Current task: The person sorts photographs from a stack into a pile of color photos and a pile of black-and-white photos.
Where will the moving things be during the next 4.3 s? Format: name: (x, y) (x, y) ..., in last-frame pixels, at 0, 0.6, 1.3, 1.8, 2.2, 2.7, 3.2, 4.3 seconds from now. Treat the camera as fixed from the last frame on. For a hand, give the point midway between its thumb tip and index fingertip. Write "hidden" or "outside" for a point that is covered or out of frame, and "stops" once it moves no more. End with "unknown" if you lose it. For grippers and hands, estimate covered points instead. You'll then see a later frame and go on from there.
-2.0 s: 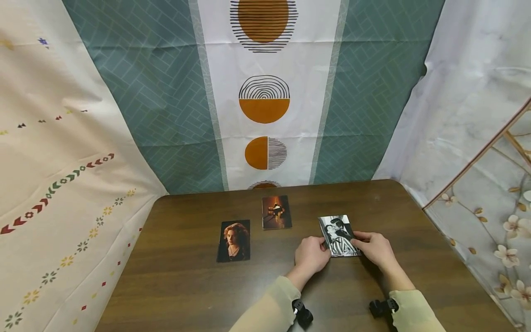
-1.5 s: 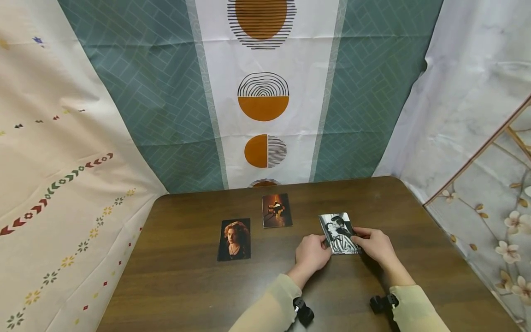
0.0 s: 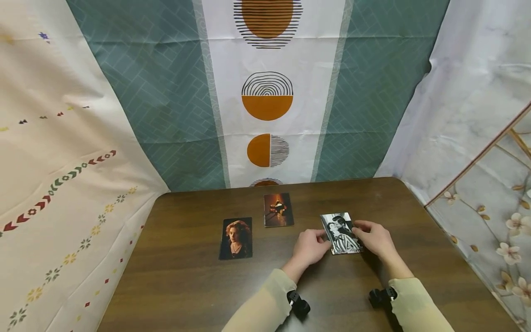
left hand: (326, 238) (299, 229) (280, 229) (267, 227) (262, 224) (265, 219) stops
right hand: (352, 227) (330, 220) (309, 219) (297, 220) (291, 219) (290, 213) stops

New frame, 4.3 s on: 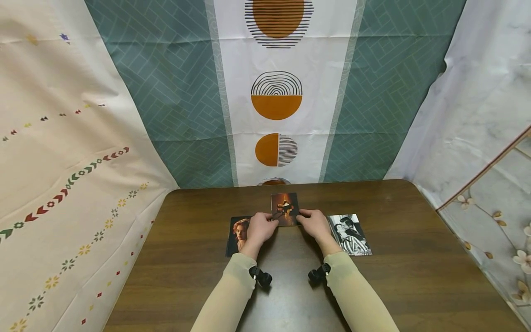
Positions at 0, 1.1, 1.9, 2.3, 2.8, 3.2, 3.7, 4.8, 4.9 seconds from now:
dark orange color photo: (285, 209) (283, 208) (271, 213) (259, 218) (245, 228) (244, 233) stops
left hand: (273, 218) (269, 218) (255, 224) (244, 231) (229, 241) (226, 247) stops
right hand: (297, 213) (295, 215) (281, 219) (271, 226) (256, 235) (254, 240) stops

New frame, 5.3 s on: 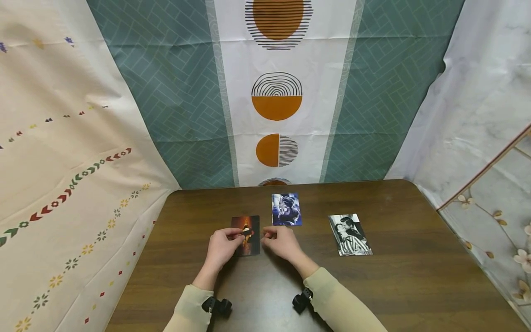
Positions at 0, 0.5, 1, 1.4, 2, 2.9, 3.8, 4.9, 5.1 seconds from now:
blue and purple color photo: (286, 209) (286, 209) (287, 209) (287, 210) (286, 209) (287, 208) (285, 211) (269, 219) (265, 220)
left hand: (240, 235) (267, 229) (273, 218) (272, 217) (273, 218) (274, 217) (271, 219) (254, 226) (250, 228)
right hand: (261, 235) (286, 225) (300, 216) (297, 213) (297, 212) (297, 212) (295, 216) (279, 225) (276, 226)

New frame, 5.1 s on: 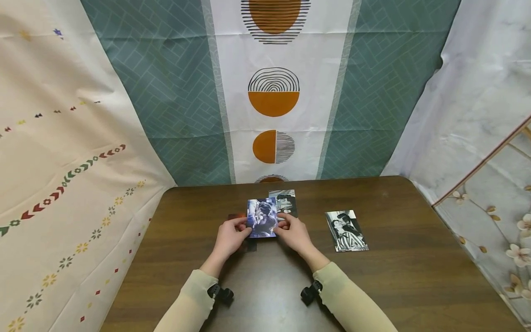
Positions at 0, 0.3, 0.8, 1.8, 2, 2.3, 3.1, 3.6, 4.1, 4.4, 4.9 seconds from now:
blue and purple color photo: (262, 218) (256, 221) (244, 227) (241, 231) stops
left hand: (247, 225) (240, 228) (228, 233) (224, 239) (224, 239) (225, 239) (225, 238) (224, 238) (228, 234) (246, 228) (273, 219)
right hand: (272, 223) (266, 227) (255, 232) (252, 237) (252, 236) (252, 237) (252, 236) (253, 236) (256, 233) (273, 222) (295, 210)

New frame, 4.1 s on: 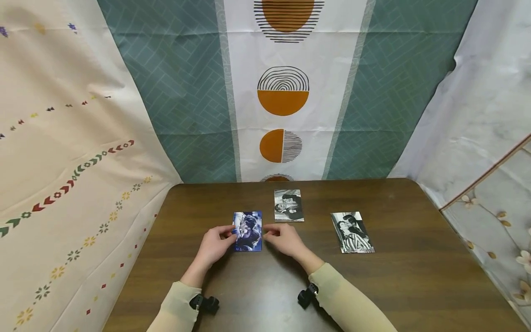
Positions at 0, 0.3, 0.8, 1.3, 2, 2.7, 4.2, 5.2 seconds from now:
black-and-white close-up photo of a couple: (289, 205) (289, 205) (289, 205) (289, 205) (288, 206) (289, 204) (301, 215) (339, 223)
left hand: (234, 233) (252, 227) (279, 219) (277, 213) (277, 211) (277, 210) (285, 219) (323, 228)
right hand: (262, 232) (279, 222) (301, 210) (301, 210) (299, 208) (300, 208) (311, 218) (350, 227)

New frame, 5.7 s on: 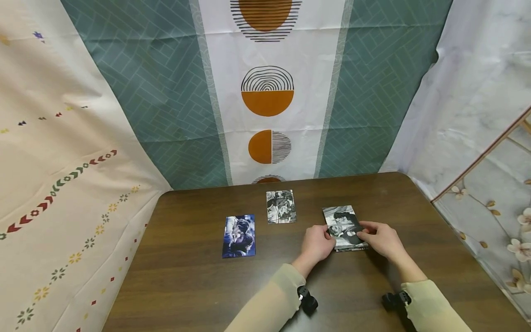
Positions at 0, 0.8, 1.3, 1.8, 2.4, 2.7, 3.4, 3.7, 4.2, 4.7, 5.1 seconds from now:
left hand: (329, 240) (330, 245) (329, 245) (311, 224) (270, 217) (268, 216) (267, 214) (267, 213) (267, 213) (266, 212) (266, 209)
right hand: (356, 230) (357, 232) (357, 232) (341, 220) (293, 216) (291, 214) (291, 209) stops

